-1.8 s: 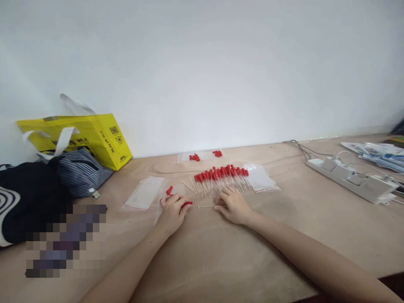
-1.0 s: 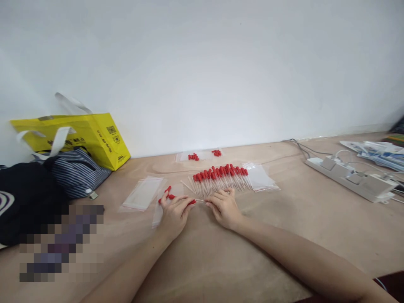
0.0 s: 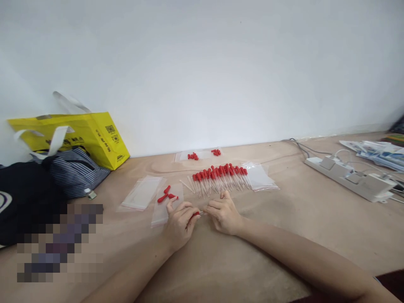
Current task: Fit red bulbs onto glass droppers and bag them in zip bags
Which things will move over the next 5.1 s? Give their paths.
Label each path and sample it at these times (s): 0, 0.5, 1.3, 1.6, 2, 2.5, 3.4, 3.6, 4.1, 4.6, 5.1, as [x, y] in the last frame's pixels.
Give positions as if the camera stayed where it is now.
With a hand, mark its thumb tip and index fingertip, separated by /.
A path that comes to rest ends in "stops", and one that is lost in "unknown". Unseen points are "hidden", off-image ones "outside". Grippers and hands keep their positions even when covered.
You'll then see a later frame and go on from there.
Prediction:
red rubber bulb: [172, 196] [172, 196] [172, 196] [173, 198] [172, 197] [173, 198] [194, 210] [196, 209] [194, 208] [196, 213] [192, 212]
glass dropper tube: [186, 185] [186, 185] [186, 185] [186, 185] [186, 185] [190, 194] [211, 199] [213, 206] [208, 210] stops
glass dropper tube: hidden hidden hidden hidden hidden [186, 196] [195, 197] stops
left hand: [198, 213]/[200, 216] [195, 209]/[194, 210] [173, 199]/[172, 193] [174, 197]/[176, 195] [174, 197]/[176, 197] [175, 199]/[177, 199] [198, 210]/[200, 210] [199, 209]/[202, 210] [199, 208]/[200, 211] [200, 212]/[202, 215] [199, 211]/[198, 213]
right hand: [210, 212]/[204, 214] [208, 206]/[205, 207] [214, 179]/[214, 178] [208, 181]/[208, 181] [189, 186]/[194, 184] [192, 198]/[197, 196] [218, 199]/[218, 202] [218, 207]/[215, 208] [214, 212]/[210, 214] [213, 212]/[208, 214] [210, 212]/[207, 211]

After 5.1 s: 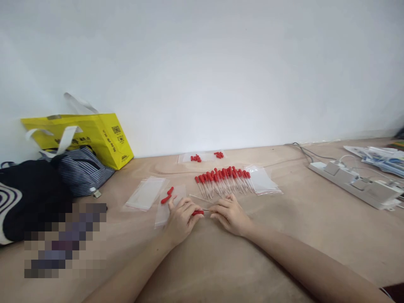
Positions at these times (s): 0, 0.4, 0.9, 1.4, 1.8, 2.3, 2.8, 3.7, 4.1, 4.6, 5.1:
red rubber bulb: [165, 200] [165, 200] [165, 200] [164, 200] [166, 200] [191, 202] [199, 204] [200, 209] [200, 214] stops
glass dropper tube: hidden hidden [198, 207] [198, 207] [196, 207] [209, 201] [211, 204] [211, 210] stops
left hand: [202, 213]/[201, 214] [202, 213]/[202, 216] [179, 199]/[177, 189] [170, 197]/[167, 195] [172, 197]/[169, 199] [192, 202]/[195, 200] [197, 205]/[203, 205] [201, 210]/[203, 213] [203, 214]/[205, 219] stops
right hand: [213, 214]/[210, 214] [216, 213]/[213, 215] [223, 189]/[222, 192] [219, 181]/[220, 183] [200, 206]/[205, 203] [215, 202]/[215, 204] [217, 204]/[213, 205] [223, 211]/[211, 211] [222, 214]/[213, 214] [214, 212]/[210, 215] [212, 212]/[208, 215]

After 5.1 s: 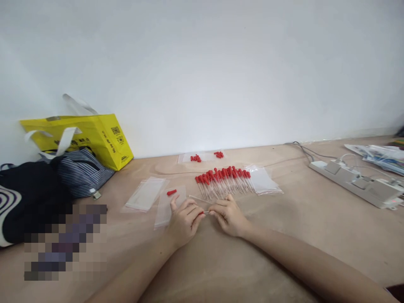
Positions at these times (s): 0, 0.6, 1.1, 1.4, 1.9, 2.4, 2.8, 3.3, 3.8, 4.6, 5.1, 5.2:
red rubber bulb: [200, 214] [189, 182] stops
red rubber bulb: [172, 193] [173, 194] [171, 195] [177, 197] [197, 209] [198, 209] [202, 218] [202, 219] [201, 215] [197, 185] hidden hidden
glass dropper tube: [210, 212] [198, 187] [198, 190] stops
glass dropper tube: [199, 199] [199, 199] [193, 196] [195, 199] [214, 204] [210, 209] [213, 217] [212, 218] [211, 213] [207, 192] hidden hidden
left hand: [203, 213]/[204, 217] [173, 196]/[176, 193] [172, 196]/[172, 195] [177, 197]/[179, 197] [199, 210]/[201, 209] [200, 208]/[202, 211] [203, 216]/[205, 221] [204, 218]/[205, 224] [205, 214]/[204, 217] [184, 203]/[185, 190] [181, 209]/[183, 198] [181, 209]/[184, 198]
right hand: [212, 212]/[208, 215] [201, 188]/[200, 189] [195, 194]/[199, 192] [199, 198]/[203, 196] [221, 204]/[217, 205] [215, 212]/[210, 213] [219, 216]/[214, 221] [216, 218]/[212, 221] [214, 213]/[211, 216] [209, 195]/[207, 197] [199, 187]/[198, 185] [199, 187]/[199, 187]

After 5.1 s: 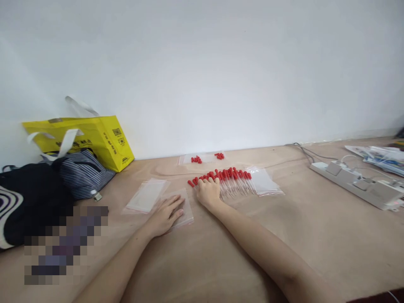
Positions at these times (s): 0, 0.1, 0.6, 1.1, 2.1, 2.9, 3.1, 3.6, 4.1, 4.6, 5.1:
clear zip bag: [177, 209] [177, 209] [194, 238] [206, 232] [221, 229] [222, 224] [222, 224] [222, 224] [224, 223] [225, 224] [224, 219]
left hand: [182, 210]/[184, 199] [182, 211]/[185, 199] [199, 255]/[212, 232] [196, 229]/[197, 216] [205, 212]/[198, 207] [205, 226]/[203, 206] [204, 227]/[203, 206] [207, 225]/[208, 206] [212, 220]/[208, 223] [209, 228]/[217, 219] [202, 211]/[204, 210]
right hand: [200, 188]/[199, 187] [200, 188]/[200, 188] [206, 214]/[202, 207] [223, 215]/[226, 217] [216, 265]/[203, 210] [214, 251]/[207, 207] [214, 251]/[207, 207] [214, 251]/[206, 208] [218, 260]/[205, 208] [217, 252]/[207, 206] [221, 239]/[210, 208]

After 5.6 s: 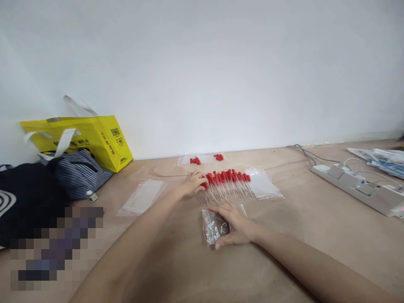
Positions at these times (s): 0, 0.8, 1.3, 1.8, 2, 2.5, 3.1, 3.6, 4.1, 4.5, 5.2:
red rubber bulb: [188, 185] [188, 185] [188, 185] [188, 185] [188, 185] [185, 187] [165, 207] [163, 228] [192, 237] [203, 228] [210, 224]
red rubber bulb: hidden [169, 227] [203, 229] [212, 225] [211, 219] stops
glass dropper tube: [196, 195] [196, 195] [196, 195] [196, 195] [196, 195] [194, 197] [181, 209] [184, 226] [208, 235] hidden hidden
glass dropper tube: hidden [189, 223] [215, 225] hidden hidden hidden hidden hidden hidden hidden hidden
left hand: [204, 188]/[207, 187] [173, 226]/[175, 226] [199, 230]/[199, 225] [201, 223]/[195, 221] [187, 202]/[189, 199] [184, 189]/[185, 186] [163, 208]/[166, 208] [160, 230]/[163, 229] [193, 239]/[192, 238] [204, 230]/[196, 228] [203, 227]/[196, 228]
right hand: [217, 253]/[207, 210] [208, 250]/[204, 207] [205, 252]/[201, 210] [206, 254]/[201, 211] [208, 253]/[202, 213] [208, 254]/[202, 214] [208, 257]/[198, 218] [209, 257]/[199, 217] [208, 258]/[197, 220] [208, 256]/[198, 221] [227, 242]/[216, 219]

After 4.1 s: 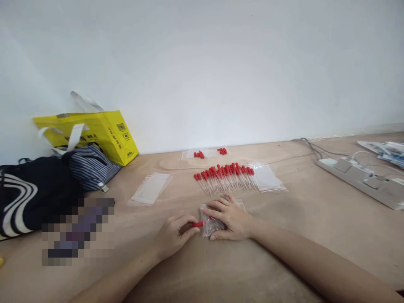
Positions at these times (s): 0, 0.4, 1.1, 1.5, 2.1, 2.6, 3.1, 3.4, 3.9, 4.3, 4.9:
red rubber bulb: [197, 225] [207, 217] [214, 213] [214, 213] [214, 213] [214, 213] [214, 213] [214, 213] hidden hidden hidden
glass dropper with red bulb: [201, 183] [201, 183] [201, 183] [201, 183] [199, 182] [171, 197] [187, 214] [192, 217] [207, 220] [216, 215] [220, 208]
left hand: [197, 227]/[197, 226] [208, 219]/[200, 217] [207, 217]/[200, 217] [196, 199]/[195, 196] [195, 179]/[196, 177] [161, 196]/[163, 197] [176, 214]/[179, 214] [181, 216]/[184, 217] [201, 223]/[197, 223] [203, 220]/[202, 220] [204, 214]/[201, 214]
right hand: [211, 244]/[201, 210] [212, 242]/[202, 211] [229, 230]/[219, 210] [228, 229]/[218, 213] [227, 228]/[218, 213] [228, 228]/[218, 213] [228, 229]/[218, 213] [228, 228]/[218, 213] [228, 227]/[218, 213] [226, 227]/[216, 213] [230, 222]/[222, 209]

